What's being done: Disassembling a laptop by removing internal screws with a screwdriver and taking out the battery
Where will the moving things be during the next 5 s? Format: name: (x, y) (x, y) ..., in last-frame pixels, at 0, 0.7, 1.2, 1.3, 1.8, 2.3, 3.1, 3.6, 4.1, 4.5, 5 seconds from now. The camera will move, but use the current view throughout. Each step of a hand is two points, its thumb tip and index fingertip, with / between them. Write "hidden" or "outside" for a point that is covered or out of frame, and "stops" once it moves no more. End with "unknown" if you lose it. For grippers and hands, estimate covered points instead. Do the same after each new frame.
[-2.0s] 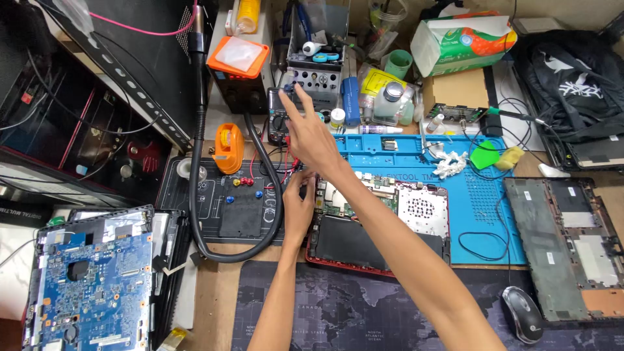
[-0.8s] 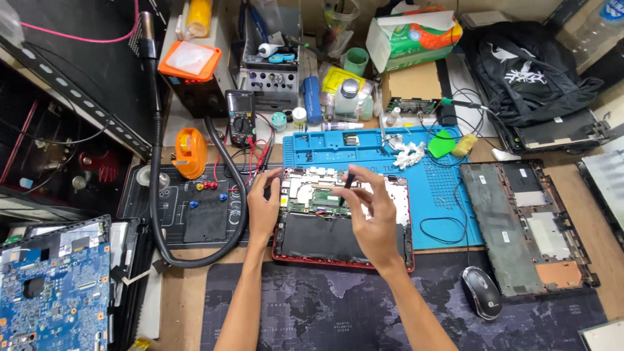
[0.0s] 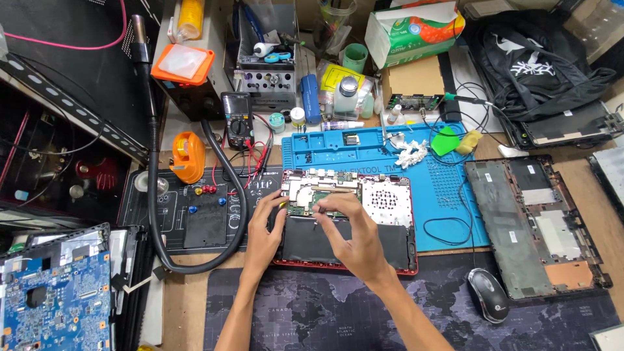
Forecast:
small dark-handled screwdriver: (318, 210) (318, 206) (297, 192) (292, 193) (292, 189) (293, 189) (283, 199) (279, 201) (276, 199) (273, 203) (271, 199)
left hand: (284, 211)/(291, 198) (281, 211)/(289, 199) (273, 210)/(286, 200) (272, 210)/(285, 201) (270, 211)/(285, 207) (271, 211)/(285, 207) (270, 216)/(282, 218) (272, 216)/(282, 221) (273, 218)/(281, 223) (270, 217)/(280, 217) (272, 217)/(283, 216)
right hand: (318, 217)/(322, 203) (319, 213)/(322, 195) (298, 196)/(301, 175) (296, 194)/(298, 173) (293, 194)/(297, 173) (296, 193)/(299, 172) (284, 201)/(286, 182) (276, 207)/(283, 195) (277, 201)/(275, 192) (268, 209)/(266, 200) (268, 208)/(266, 196)

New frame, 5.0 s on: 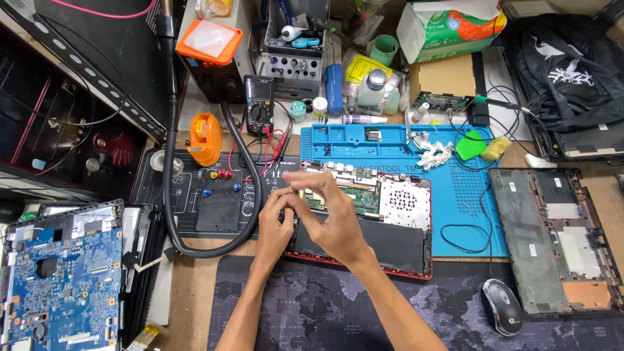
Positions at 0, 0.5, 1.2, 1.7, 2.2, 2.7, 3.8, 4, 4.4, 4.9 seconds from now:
small dark-handled screwdriver: (295, 190) (298, 196) (299, 192) (297, 193) (298, 191) (298, 195) (399, 174) (410, 187) (446, 189) (444, 193)
left hand: (288, 208)/(300, 208) (289, 207)/(297, 212) (287, 208)/(299, 213) (288, 208)/(296, 214) (288, 207)/(297, 211) (289, 209)/(297, 212) (300, 203)/(302, 205) (301, 203)/(303, 205) (298, 202)/(301, 212) (295, 203)/(300, 207)
right hand: (291, 199)/(291, 187) (295, 202)/(300, 197) (292, 204)/(299, 193) (298, 200)/(298, 189) (293, 202)/(293, 190) (300, 199)/(302, 191) (398, 178)/(411, 170) (412, 188)/(409, 173) (441, 197)/(429, 220) (439, 200)/(431, 220)

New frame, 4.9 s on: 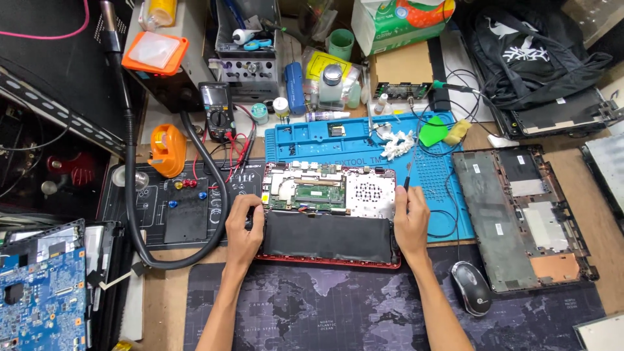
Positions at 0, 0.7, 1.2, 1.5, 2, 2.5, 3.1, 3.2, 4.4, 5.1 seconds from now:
left hand: (258, 206)/(263, 209) (315, 170)/(315, 170) (345, 142)/(345, 145) (353, 133)/(352, 134) (341, 141)/(339, 140) (341, 152)/(345, 148) (339, 154)/(343, 146) (338, 154)/(343, 147) (297, 167)/(298, 169) (267, 196)/(271, 183)

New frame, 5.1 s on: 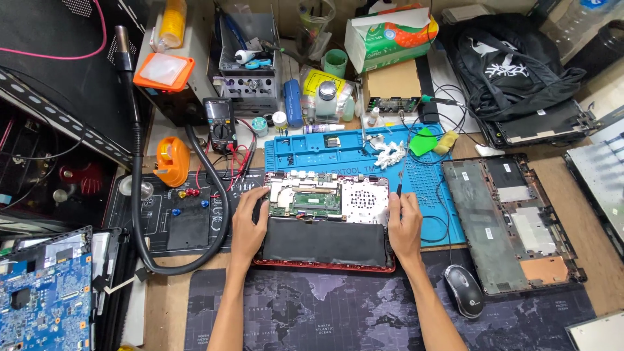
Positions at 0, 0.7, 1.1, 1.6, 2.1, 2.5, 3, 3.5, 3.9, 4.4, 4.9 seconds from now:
open red laptop: (327, 221) (325, 220) (326, 220) (325, 220) (326, 221) (326, 221) (325, 222) (326, 221) (327, 221) (318, 223) (310, 236)
small dark-handled screwdriver: (399, 188) (399, 186) (400, 186) (401, 185) (401, 185) (401, 185) (401, 185) (401, 185) (400, 196) (397, 188) (370, 173)
left hand: (267, 203)/(271, 190) (265, 202)/(270, 189) (265, 202)/(270, 189) (266, 202)/(269, 188) (266, 202)/(269, 189) (266, 203)/(270, 188) (265, 202)/(269, 188) (265, 202)/(269, 189) (267, 212)/(270, 199) (267, 225)/(270, 207) (264, 261)/(266, 242)
right hand: (398, 195)/(390, 214) (396, 193)/(391, 214) (398, 193)/(391, 215) (396, 192)/(391, 213) (397, 193)/(390, 214) (396, 192)/(391, 213) (397, 193)/(391, 214) (397, 193)/(389, 212) (394, 207)/(386, 216) (392, 197)/(384, 220) (372, 180)/(372, 202)

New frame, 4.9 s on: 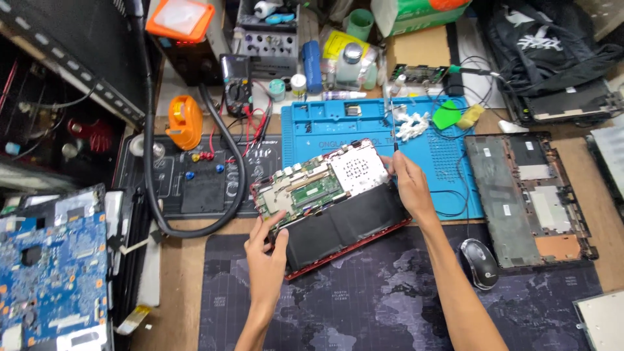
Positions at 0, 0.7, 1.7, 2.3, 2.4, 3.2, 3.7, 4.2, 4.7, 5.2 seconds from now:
small dark-handled screwdriver: (396, 146) (475, 145) (425, 156) stops
left hand: (285, 230)/(286, 212) (365, 195)/(369, 184) (386, 192)/(388, 187) stops
right hand: (398, 153)/(395, 177) (469, 144)/(511, 116) (424, 159)/(440, 141) (425, 157)/(444, 141) (426, 157)/(443, 141) (420, 160)/(442, 144) (422, 160)/(443, 145) (423, 157)/(447, 142) stops

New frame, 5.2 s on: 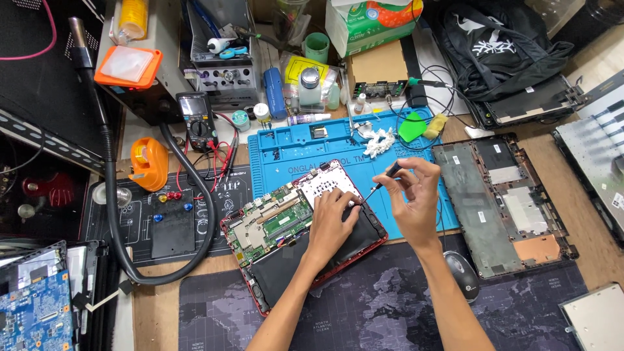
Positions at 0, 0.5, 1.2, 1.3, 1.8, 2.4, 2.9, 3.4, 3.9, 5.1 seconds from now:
small dark-handled screwdriver: (385, 177) (385, 177) (385, 178) (385, 178) (382, 181) (374, 185) (383, 183) (377, 179) (381, 179) (385, 177)
right hand: (384, 175)/(402, 161) (385, 175)/(401, 161) (385, 175)/(402, 162) (384, 176)/(400, 162) (380, 180)/(399, 167) (372, 185)/(383, 172) (386, 176)/(399, 169) (371, 174)/(390, 168) (379, 169)/(396, 165) (381, 168)/(401, 162)

